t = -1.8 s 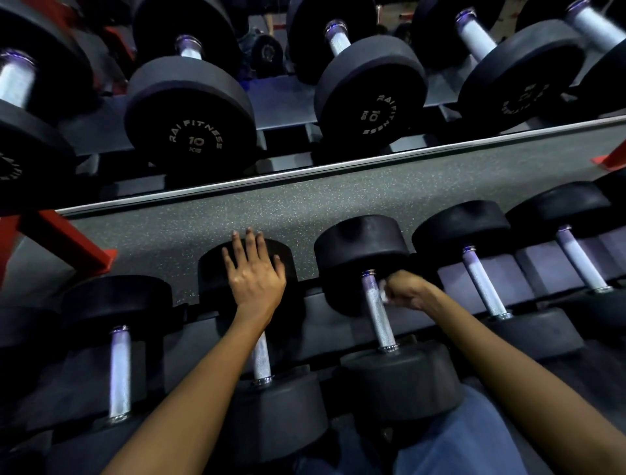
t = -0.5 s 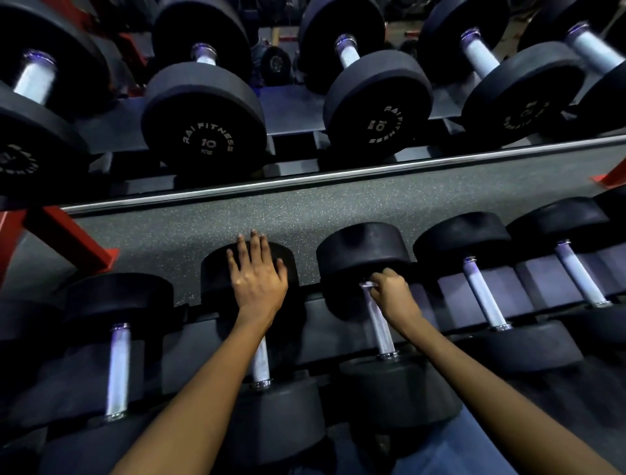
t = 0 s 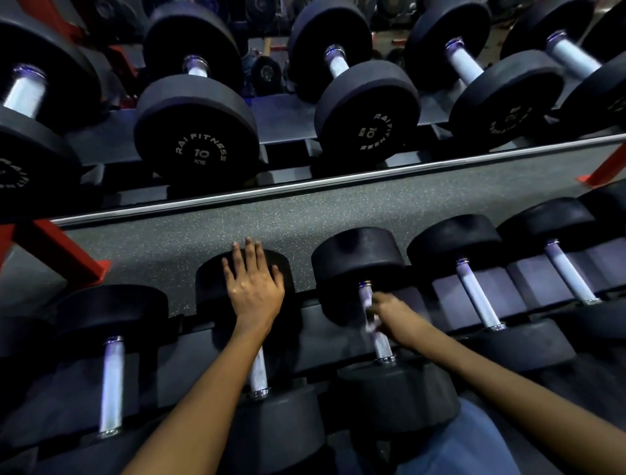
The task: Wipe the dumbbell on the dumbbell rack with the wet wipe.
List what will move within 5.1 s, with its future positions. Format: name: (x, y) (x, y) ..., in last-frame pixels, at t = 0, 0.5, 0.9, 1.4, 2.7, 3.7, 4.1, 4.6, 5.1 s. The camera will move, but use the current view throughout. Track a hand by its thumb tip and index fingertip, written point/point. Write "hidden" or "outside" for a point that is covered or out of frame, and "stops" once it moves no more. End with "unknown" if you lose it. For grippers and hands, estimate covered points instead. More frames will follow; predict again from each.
white wet wipe: (371, 321) (368, 322) hidden hidden (371, 304) (364, 297) (361, 295) stops
right hand: (380, 326)/(370, 316) (380, 338)/(378, 341) (391, 338)/(391, 343) (356, 309)/(357, 309) (373, 308)/(370, 312) (334, 303)/(367, 293) (364, 292)/(361, 291) (374, 298)/(358, 296) (379, 304)/(364, 304)

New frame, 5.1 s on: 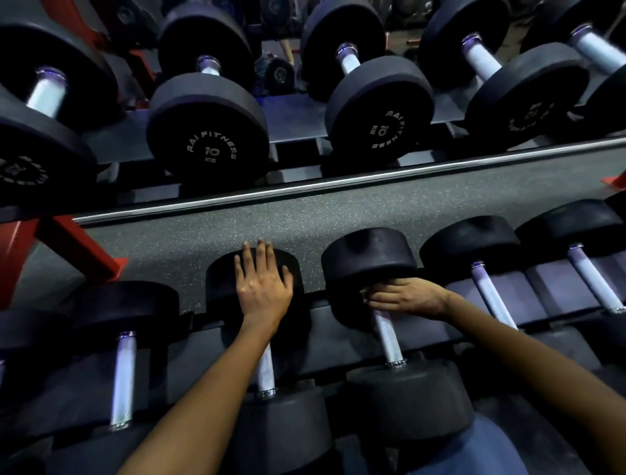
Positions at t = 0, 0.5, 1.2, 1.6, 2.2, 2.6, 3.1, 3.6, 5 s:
white wet wipe: (366, 297) (392, 290) (366, 300) (386, 299) (423, 288) (449, 280) (521, 311) (495, 321) (512, 321)
left hand: (282, 267)/(264, 252) (281, 268)/(264, 252) (281, 263)/(263, 243) (367, 253)/(371, 235) (369, 254)/(369, 229) (393, 254)/(376, 236) (482, 244)/(471, 218) (405, 252)/(376, 237) (403, 254)/(375, 235)
right hand: (389, 306)/(374, 306) (402, 297)/(391, 295) (380, 296)/(369, 297) (389, 295)/(383, 288) (385, 293)/(379, 290) (461, 278)/(451, 275) (525, 310)/(516, 308) (514, 321)/(514, 326) (515, 327)/(520, 334)

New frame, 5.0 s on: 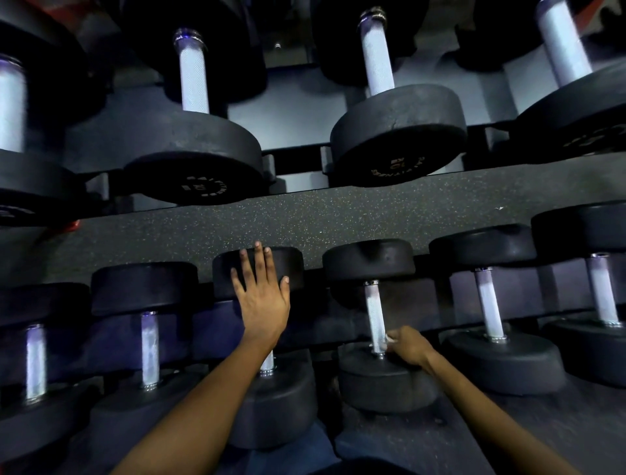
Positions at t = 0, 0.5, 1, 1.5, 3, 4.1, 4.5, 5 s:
white wet wipe: (389, 340) (396, 342) (402, 343) (390, 321) (383, 329) hidden hidden (367, 294)
right hand: (388, 347)/(391, 353) (357, 340)/(359, 339) (404, 341)/(403, 342) (389, 322)/(382, 323) (383, 319)/(385, 328) (379, 321)/(381, 317) (359, 331)/(358, 322) (392, 330)/(374, 326)

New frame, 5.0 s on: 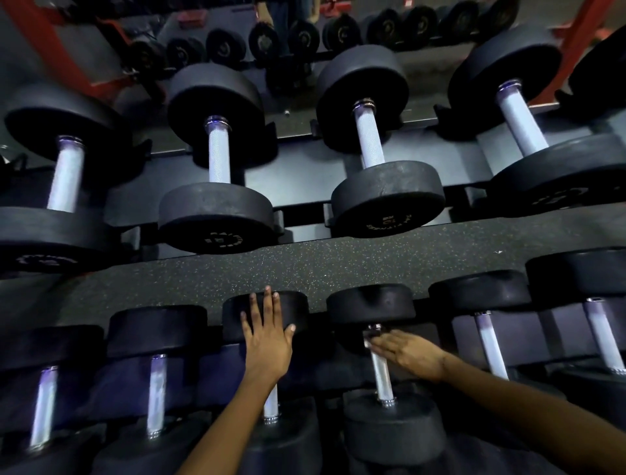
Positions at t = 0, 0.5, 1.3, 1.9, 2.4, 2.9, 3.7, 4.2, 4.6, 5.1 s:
white wet wipe: (370, 338) (416, 336) (366, 357) (378, 331) (361, 336) (341, 341) (363, 340) (377, 335) (391, 335) (408, 335)
left hand: (290, 326)/(270, 296) (292, 324)/(269, 291) (290, 329)/(269, 293) (292, 341)/(271, 295) (290, 334)/(271, 292) (291, 331)/(272, 290) (291, 323)/(270, 291) (292, 326)/(270, 293) (291, 339)/(269, 297) (293, 332)/(272, 297)
right hand: (395, 376)/(377, 371) (423, 347)/(409, 332) (361, 359)/(364, 360) (335, 343)/(361, 332) (357, 337)/(358, 332) (356, 352)/(348, 350) (375, 339)/(381, 343) (374, 344)/(373, 334) (364, 342)/(365, 333) (362, 337)/(362, 330)

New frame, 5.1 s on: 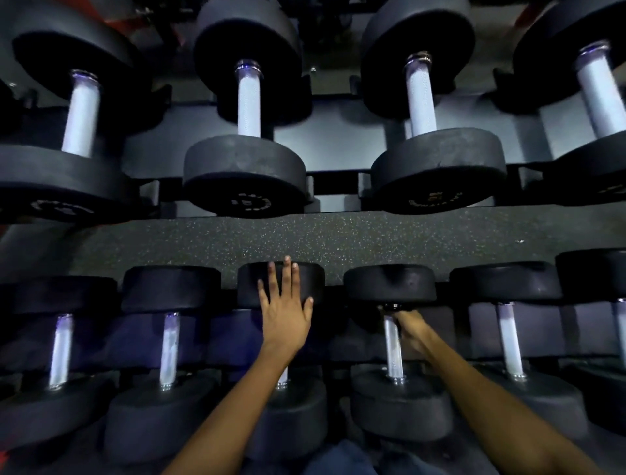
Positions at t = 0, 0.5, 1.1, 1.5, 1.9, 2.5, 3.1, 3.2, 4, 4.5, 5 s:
white wet wipe: (427, 318) (444, 320) (523, 359) (522, 365) (530, 369) (530, 370) (530, 370) (516, 368) (525, 337) (527, 366) (535, 321)
left hand: (309, 304)/(290, 268) (429, 286)/(404, 254) (432, 286)/(405, 253) (428, 298)/(412, 263) (425, 302)/(415, 264) (426, 307)/(412, 266) (429, 311)/(412, 266) (429, 312)/(411, 267) (431, 307)/(413, 267) (429, 298)/(412, 270) (430, 281)/(394, 258)
right hand: (377, 315)/(378, 308) (455, 322)/(446, 311) (528, 359)/(523, 361) (528, 364)/(525, 366) (535, 365)/(529, 373) (498, 362)/(488, 356) (531, 375)/(519, 371) (523, 382)/(511, 372) (541, 347)/(521, 340) (531, 361)/(531, 361) (537, 326)/(537, 334)

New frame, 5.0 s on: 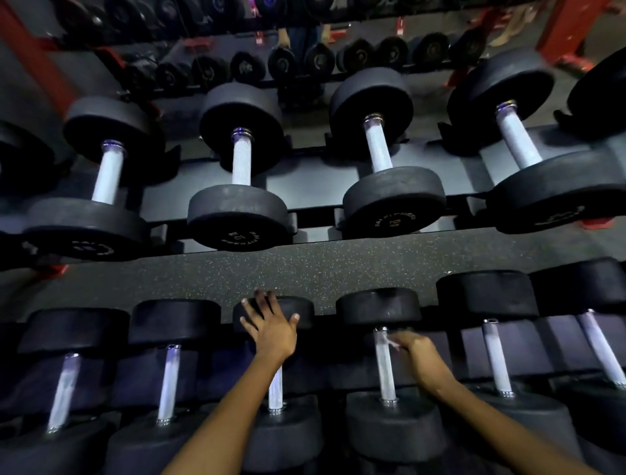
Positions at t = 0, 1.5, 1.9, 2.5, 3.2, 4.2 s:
white wet wipe: (394, 344) hidden (379, 386) (387, 382) (396, 377) hidden
left hand: (296, 311)/(269, 291) (293, 334)/(289, 306) (294, 335)/(289, 304) (294, 335)/(289, 303) (293, 330)/(279, 301) (292, 331)/(279, 300)
right hand: (396, 349)/(395, 356) (387, 389)/(388, 383) (393, 393)/(388, 387) (399, 390)/(377, 368) (395, 377)/(387, 382) (372, 334)/(371, 331)

